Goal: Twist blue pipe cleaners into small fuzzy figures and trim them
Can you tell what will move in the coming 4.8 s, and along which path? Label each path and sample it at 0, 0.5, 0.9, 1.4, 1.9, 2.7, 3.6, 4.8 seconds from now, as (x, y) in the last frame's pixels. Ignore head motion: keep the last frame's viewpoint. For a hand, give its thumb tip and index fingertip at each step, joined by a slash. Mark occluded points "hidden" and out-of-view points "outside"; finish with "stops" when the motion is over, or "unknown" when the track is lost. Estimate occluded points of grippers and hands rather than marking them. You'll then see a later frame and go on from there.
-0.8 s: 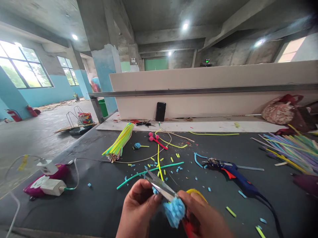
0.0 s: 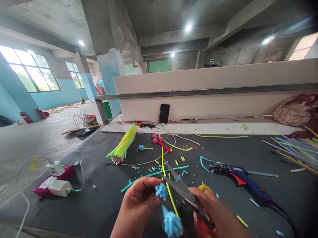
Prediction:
blue three-bud pipe cleaner figure: (166, 208) (173, 205) (149, 185) (148, 187) (161, 179) (187, 206) (171, 205) (150, 184)
scissors with red and yellow handles: (192, 200) (195, 197) (202, 195) (201, 194) (202, 195) (219, 184) (208, 196) hidden
left hand: (165, 198)/(158, 184) (166, 195)/(160, 180) (156, 185)/(162, 182) (155, 190)/(152, 206) (161, 181)/(160, 183) (184, 214)/(180, 204) (173, 197)/(166, 192) (151, 182)/(147, 176)
right hand: (199, 215)/(186, 193) (198, 210)/(189, 189) (199, 205)/(196, 188) (199, 207)/(196, 188) (197, 207)/(195, 189) (206, 197)/(202, 178) (198, 206)/(195, 189) unknown

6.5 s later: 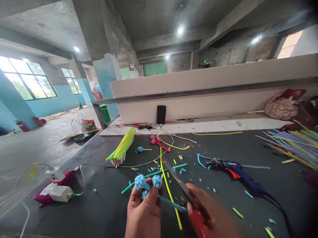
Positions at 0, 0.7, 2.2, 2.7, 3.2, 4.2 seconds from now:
blue three-bud pipe cleaner figure: (150, 187) (150, 182) (147, 196) (149, 192) (159, 189) (185, 189)
scissors with red and yellow handles: (189, 198) (189, 198) hidden (197, 187) (205, 178) (207, 179)
left hand: (154, 185)/(147, 182) (153, 182)/(147, 181) (153, 193)/(153, 199) (150, 186)/(152, 176) (140, 167)/(156, 170) (159, 186)/(170, 179)

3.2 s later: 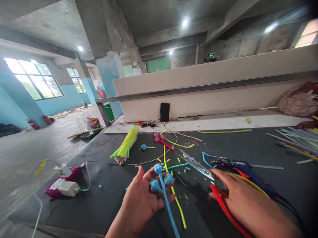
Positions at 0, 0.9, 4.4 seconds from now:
blue three-bud pipe cleaner figure: (163, 186) (189, 187) (147, 137)
left hand: (143, 165)/(159, 168) (162, 185)/(174, 178) (137, 133)/(136, 132)
right hand: (217, 187)/(209, 172) (187, 204)/(187, 210) unknown

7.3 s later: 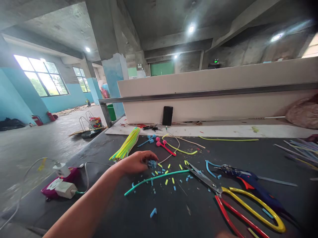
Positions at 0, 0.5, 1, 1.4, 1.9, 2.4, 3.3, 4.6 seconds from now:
long yellow pipe cleaner: hidden hidden hidden outside outside (179, 230) outside (173, 227)
small blue bud with yellow stem: (152, 164) (147, 173) stops
left hand: (148, 168)/(158, 161) (141, 170)/(153, 166) outside outside outside outside outside outside

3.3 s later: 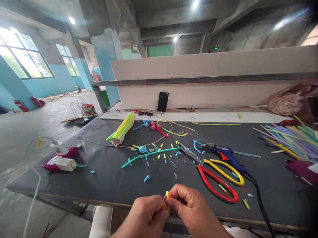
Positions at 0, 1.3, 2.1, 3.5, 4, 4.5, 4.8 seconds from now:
long yellow pipe cleaner: (167, 194) (163, 188) (164, 203) (166, 188) (169, 182) (165, 201) (165, 198)
left hand: (165, 209)/(156, 219) (149, 197)/(156, 198) (157, 203)/(157, 217) (165, 195)/(167, 197) (173, 195)/(169, 208) (168, 191)/(169, 206) (169, 198)/(165, 203)
right hand: (165, 200)/(171, 208) (166, 190)/(165, 194) (165, 199)/(167, 217) (170, 190)/(168, 198) (167, 186)/(169, 197) (170, 199)/(171, 210) (176, 203)/(170, 214)

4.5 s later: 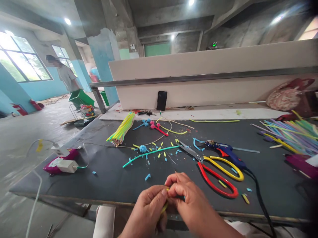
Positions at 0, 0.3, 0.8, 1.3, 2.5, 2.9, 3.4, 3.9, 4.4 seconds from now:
long yellow pipe cleaner: (166, 198) (166, 195) (165, 191) (164, 193) (167, 191) (167, 200) (166, 203) (164, 206) (165, 195)
left hand: (169, 188)/(170, 204) (170, 196)/(167, 201) (164, 191)/(161, 194) (164, 190)/(161, 198) (171, 203)/(166, 203) (159, 210)/(163, 219) (161, 211)/(163, 220) (160, 199)/(158, 203) (162, 204)/(161, 220)
right hand: (171, 197)/(172, 207) (177, 200)/(172, 211) (172, 196)/(166, 191) (172, 197)/(166, 202) (168, 190)/(169, 199) (173, 196)/(171, 207) (170, 205)/(166, 211) (167, 203)/(171, 214) (171, 196)/(170, 205)

